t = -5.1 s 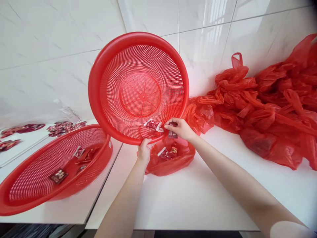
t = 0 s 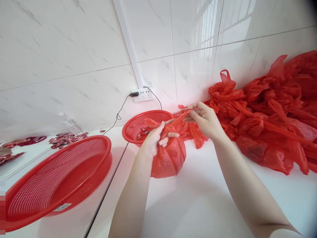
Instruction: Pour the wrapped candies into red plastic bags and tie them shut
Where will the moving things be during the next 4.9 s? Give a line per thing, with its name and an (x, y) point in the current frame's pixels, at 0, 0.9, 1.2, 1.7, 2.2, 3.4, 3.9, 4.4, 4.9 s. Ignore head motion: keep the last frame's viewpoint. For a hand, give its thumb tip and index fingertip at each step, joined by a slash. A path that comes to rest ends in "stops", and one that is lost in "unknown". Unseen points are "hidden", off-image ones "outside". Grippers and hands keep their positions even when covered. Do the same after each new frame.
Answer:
red plastic bag: (167, 153) (178, 157) (168, 151) (173, 154) (176, 141) (263, 97) (276, 88) (268, 83) hidden
red plastic bag: (222, 87) (222, 87) (222, 87) (222, 87) (222, 87) (222, 87) (222, 87) (224, 86) (173, 120)
left hand: (164, 121)/(174, 122) (170, 141)/(167, 141) (174, 129)/(172, 127) (176, 134)/(175, 130) (164, 119)/(170, 134) (169, 137)/(168, 140) (170, 139)/(168, 143) (169, 139)/(169, 143) (179, 131)/(171, 114)
right hand: (187, 113)/(187, 113) (171, 145)/(164, 132) (169, 140)/(170, 136) (183, 124)/(183, 119) (187, 117)/(187, 115) (280, 101)/(282, 90) (267, 100)/(272, 96) (210, 105)/(211, 97) (191, 123)/(179, 113)

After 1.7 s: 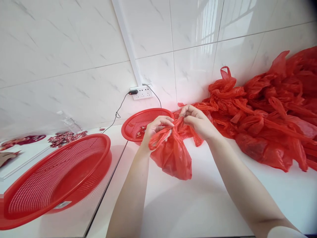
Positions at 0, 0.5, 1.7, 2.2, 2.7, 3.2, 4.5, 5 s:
red plastic bag: (173, 152) (175, 139) (264, 94) (277, 85) (270, 80) hidden hidden hidden
red plastic bag: (222, 85) (222, 85) (222, 85) (222, 85) (225, 83) (173, 118) (198, 151) (185, 141)
left hand: (176, 132)/(174, 128) (163, 117)/(169, 132) (168, 135)/(168, 138) (169, 137)/(167, 141) (169, 137)/(168, 141) (179, 128)/(170, 111) unknown
right hand: (182, 121)/(183, 117) (187, 115)/(187, 113) (282, 98)/(284, 87) (268, 97)/(274, 94) (210, 103)/(212, 95) (190, 120)/(178, 110) (193, 151)/(188, 156) (181, 138)/(180, 135)

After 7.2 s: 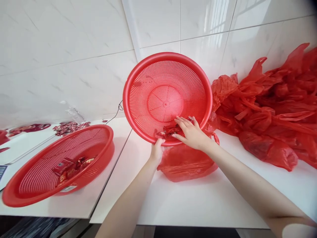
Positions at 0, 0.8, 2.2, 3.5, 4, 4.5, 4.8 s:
red plastic colander basket: (167, 99) (164, 102) (163, 101) (166, 97) (167, 96) (168, 89) (172, 89)
red and gold candy packet: (173, 130) (180, 120) (175, 136) (182, 150) stops
red candy packet with white edges: hidden hidden hidden (193, 111) (193, 111) (193, 111) (192, 127)
left hand: (165, 139)/(166, 134) (163, 139)/(163, 134) (161, 138)/(162, 136) (157, 136)/(160, 133) (158, 135)/(159, 130) (166, 138)/(162, 132) (166, 139)/(166, 136)
right hand: (174, 135)/(175, 120) (185, 117)/(185, 118) (179, 143)/(174, 135) (247, 91)/(241, 92) (239, 92)/(233, 95) (206, 108)/(201, 105) (188, 131)/(186, 123)

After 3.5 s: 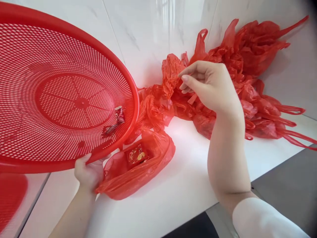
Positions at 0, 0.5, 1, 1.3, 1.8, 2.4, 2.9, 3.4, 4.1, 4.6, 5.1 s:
red plastic colander basket: (67, 96) (68, 94) (62, 80) (75, 79) (77, 84) (69, 83) (69, 83) (70, 83) (81, 88) (86, 94) (92, 101)
red candy packet with white edges: (119, 115) (119, 115) (119, 115) (138, 129) (133, 115) (135, 107) (137, 108) (136, 110) (140, 160) stops
left hand: (90, 154)/(96, 147) (90, 154)/(94, 144) (105, 153)/(101, 145) (106, 155)/(107, 149) (104, 154)/(109, 150) (102, 153)/(104, 148) (102, 153)/(104, 144) (102, 154)/(105, 146) (101, 152)/(100, 141) (98, 151)/(103, 149) (96, 152)/(89, 135)
right hand: (183, 77)/(179, 79) (174, 79)/(171, 84) (144, 106)/(138, 102) (136, 135)/(134, 124) (135, 114)/(137, 118) (138, 102)/(139, 109) (138, 103)/(139, 109) (137, 104)/(138, 111) (121, 154)/(134, 156) (149, 109)/(147, 113) (159, 97)/(155, 103)

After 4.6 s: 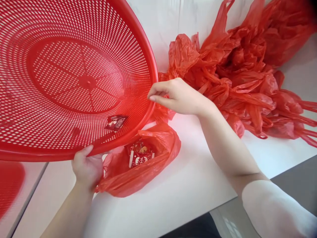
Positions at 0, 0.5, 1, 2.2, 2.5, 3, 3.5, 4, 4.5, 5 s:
red plastic colander basket: (74, 76) (85, 86) (86, 77) (87, 80) (89, 80) (89, 80) (33, 62) outside outside hidden
dark red candy packet: (116, 123) (116, 123) (121, 126) (126, 126) (126, 127) (125, 127) (121, 166) hidden hidden hidden
small shiny wrapped candy: hidden hidden hidden hidden hidden hidden (114, 124) (107, 134) (103, 149) hidden
left hand: (93, 146)/(98, 142) (91, 146)/(82, 127) (100, 146)/(102, 140) (97, 146)/(101, 135) (98, 146)/(103, 141) (97, 146)/(103, 143) (92, 147)/(94, 142) (84, 149)/(89, 138) (80, 152)/(89, 146) (65, 152)/(72, 149)
right hand: (153, 98)/(150, 104) (166, 84)/(160, 91) (123, 128)/(113, 125) (126, 129)/(120, 128) (125, 130)/(119, 128) (126, 130)/(120, 127) (126, 171)/(123, 170) (97, 140)/(103, 131) (90, 153)/(97, 154) (131, 143)/(142, 144)

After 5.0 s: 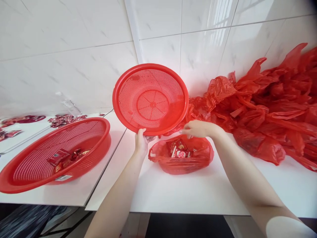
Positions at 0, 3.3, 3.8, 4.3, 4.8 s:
red plastic colander basket: (151, 100) (53, 155) stops
red plastic bag: (182, 155) (180, 153) (175, 142) (177, 125) (180, 137)
left hand: (146, 129)/(148, 129) (162, 147)/(153, 154) (142, 115)/(142, 118) unknown
right hand: (181, 133)/(186, 137) (202, 202)/(200, 189) (199, 117)/(193, 112) (205, 87)/(192, 79) (216, 107)/(212, 107)

